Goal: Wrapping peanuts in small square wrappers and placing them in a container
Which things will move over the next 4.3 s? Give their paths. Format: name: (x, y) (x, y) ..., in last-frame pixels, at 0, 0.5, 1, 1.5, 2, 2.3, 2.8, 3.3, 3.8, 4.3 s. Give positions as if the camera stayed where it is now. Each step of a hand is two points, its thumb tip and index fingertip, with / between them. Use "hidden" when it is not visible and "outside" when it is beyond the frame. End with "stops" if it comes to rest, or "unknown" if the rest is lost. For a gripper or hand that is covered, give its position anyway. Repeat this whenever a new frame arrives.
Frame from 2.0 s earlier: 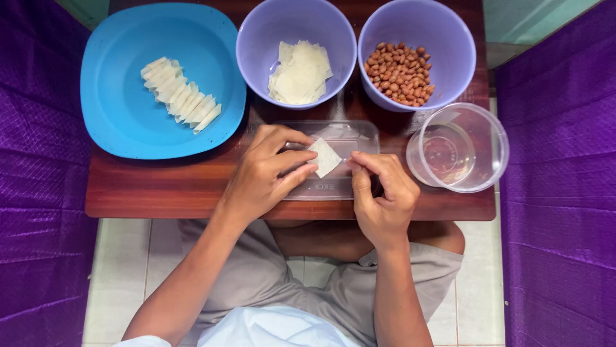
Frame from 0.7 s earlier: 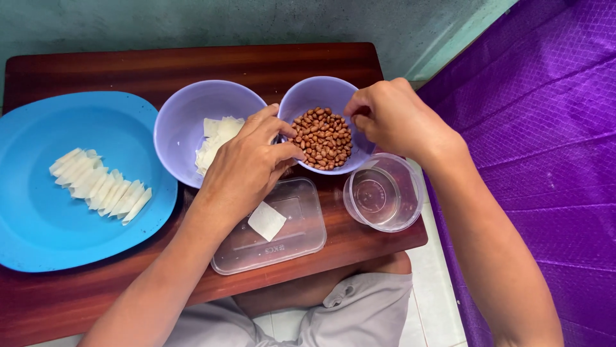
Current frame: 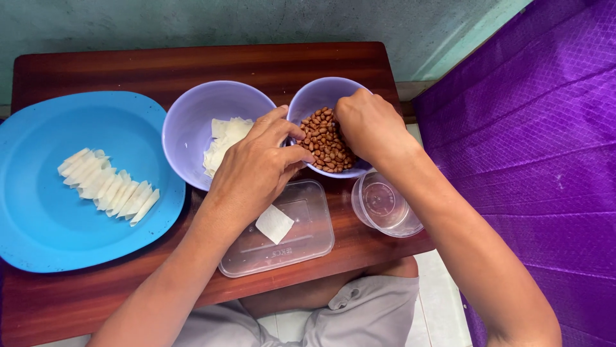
left hand: (300, 165)/(306, 163) (311, 173)/(309, 148) (268, 251)/(272, 245) (268, 246)/(272, 242) (271, 243)/(273, 241) (272, 246)/(270, 235) (273, 243)/(274, 233) (272, 241)/(271, 237) (260, 234)/(268, 226) (270, 242)/(271, 237)
right hand: (351, 122)/(353, 119) (327, 193)/(323, 190) (281, 241)/(277, 241) (283, 244)/(278, 240) (282, 242)/(279, 239) (281, 240)/(280, 238) (283, 239)/(280, 240) (282, 244)/(277, 246) (280, 242)/(276, 240) (283, 236)/(283, 235)

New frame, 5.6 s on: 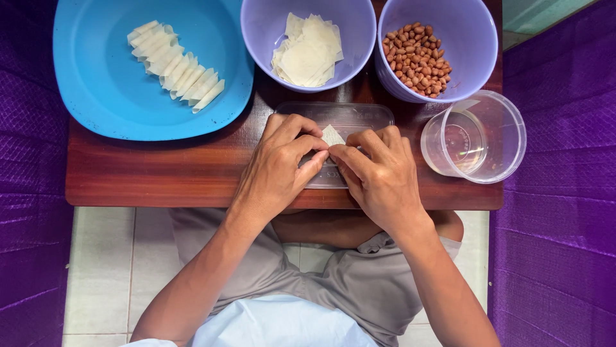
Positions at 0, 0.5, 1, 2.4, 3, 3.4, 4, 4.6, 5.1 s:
small white square wrapper: (331, 137) (328, 137) (328, 138) (327, 133) (320, 137) (322, 136) (321, 128) (357, 169) (352, 169)
left hand: (326, 153)/(325, 151) (326, 154)/(325, 151) (325, 153)/(324, 143) (322, 144)/(323, 138) (323, 142)/(323, 133) (324, 138)/(324, 133) (307, 121)/(314, 112) (355, 174)/(360, 159) (356, 176)/(356, 167)
right hand: (340, 153)/(336, 153) (339, 150)/(341, 150) (340, 152)/(338, 154) (333, 143)/(334, 144) (334, 135)/(338, 136) (337, 136)/(337, 139) (331, 132)/(331, 132) (360, 166)/(353, 182) (367, 173)/(358, 166)

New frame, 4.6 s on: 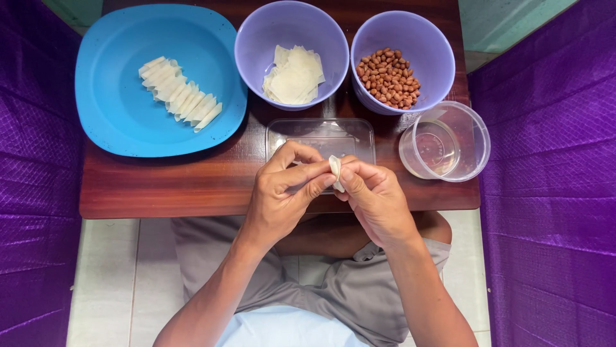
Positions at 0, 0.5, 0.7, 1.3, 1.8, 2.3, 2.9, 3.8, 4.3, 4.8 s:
small white square wrapper: (336, 173) (331, 173) (331, 175) (331, 176) (332, 199) (334, 206) (346, 191) (146, 62) (148, 64) (152, 68)
left hand: (333, 176)/(336, 162) (334, 177)/(335, 171) (335, 179)/(336, 174) (335, 184)/(335, 174) (340, 213)/(332, 193) (334, 198)/(336, 189) (342, 199)/(340, 210) (100, 60)/(103, 49) (136, 71)/(118, 29) (137, 76)/(110, 20)
right hand: (339, 170)/(334, 185) (346, 176)/(338, 171) (341, 177)/(339, 172) (343, 181)/(339, 178) (334, 204)/(330, 201) (338, 205)/(341, 195) (346, 196)/(361, 165) (148, 53)/(136, 52) (140, 55)/(119, 46) (145, 57)/(126, 45)

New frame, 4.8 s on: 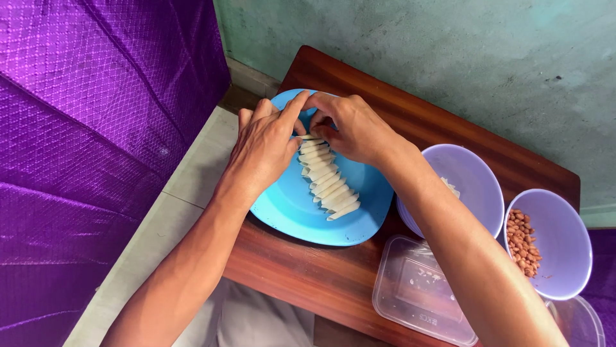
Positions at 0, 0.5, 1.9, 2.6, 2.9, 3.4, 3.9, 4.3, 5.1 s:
small white square wrapper: hidden hidden hidden (451, 198) (458, 198) (471, 211) (481, 208) stops
left hand: (296, 141)/(307, 95) (296, 137)/(306, 94) (480, 160)/(497, 152) (455, 192)/(465, 184) (458, 194)/(468, 185) (466, 210)/(480, 201) (473, 205)/(464, 206) (479, 215)/(487, 190) (482, 206)/(473, 205)
right hand: (315, 131)/(308, 118) (315, 133)/(306, 116) (436, 206)/(435, 196) (462, 208)/(450, 206) (468, 207)/(458, 205) (494, 209)/(483, 206) (504, 204)/(497, 194) (495, 203)/(499, 187) (493, 206)/(496, 195)

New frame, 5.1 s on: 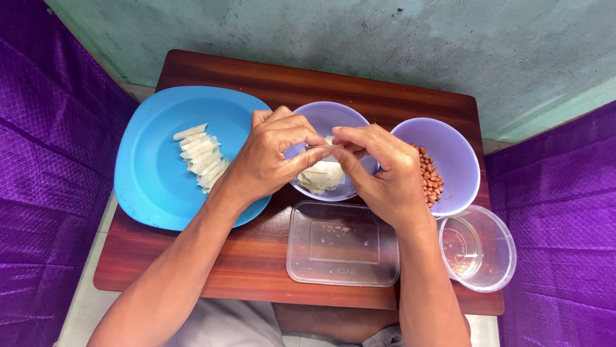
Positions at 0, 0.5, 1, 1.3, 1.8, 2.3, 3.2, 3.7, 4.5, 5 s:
small white square wrapper: (327, 149) (328, 156) (365, 260) (365, 267) (347, 259) (346, 254) (349, 250) (349, 250) (348, 251) (341, 246)
left hand: (330, 151)/(325, 153) (330, 159)/(326, 144) (350, 269)/(351, 251) (345, 274)/(351, 261) (334, 266)/(336, 248) (335, 264)/(337, 242) (405, 172)/(434, 157) (413, 165)/(434, 149) (343, 265)/(348, 262) (331, 270)/(338, 263)
right hand: (333, 147)/(329, 137) (342, 147)/(335, 143) (390, 262)/(372, 250) (393, 274)/(380, 263) (378, 264)/(369, 256) (373, 260)/(365, 253) (429, 187)/(418, 182) (428, 174)/(422, 176) (370, 274)/(361, 270) (351, 273)/(345, 266)

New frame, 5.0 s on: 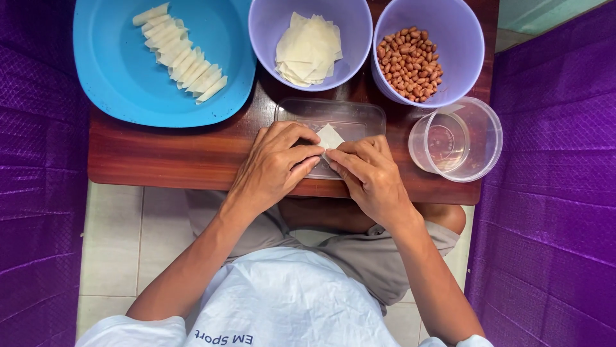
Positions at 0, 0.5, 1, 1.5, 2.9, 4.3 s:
small white square wrapper: (328, 140) (329, 139) (329, 136) (331, 138) (323, 139) (312, 142)
left hand: (316, 160)/(323, 154) (320, 161)/(325, 154) (326, 159)/(328, 151) (328, 158)/(328, 156) (320, 152)/(321, 143) (314, 148)/(315, 136)
right hand: (334, 161)/(328, 155) (336, 155)/(332, 150) (335, 153)/(332, 151) (337, 159)/(333, 157) (331, 152)/(329, 150) (326, 138)/(323, 136)

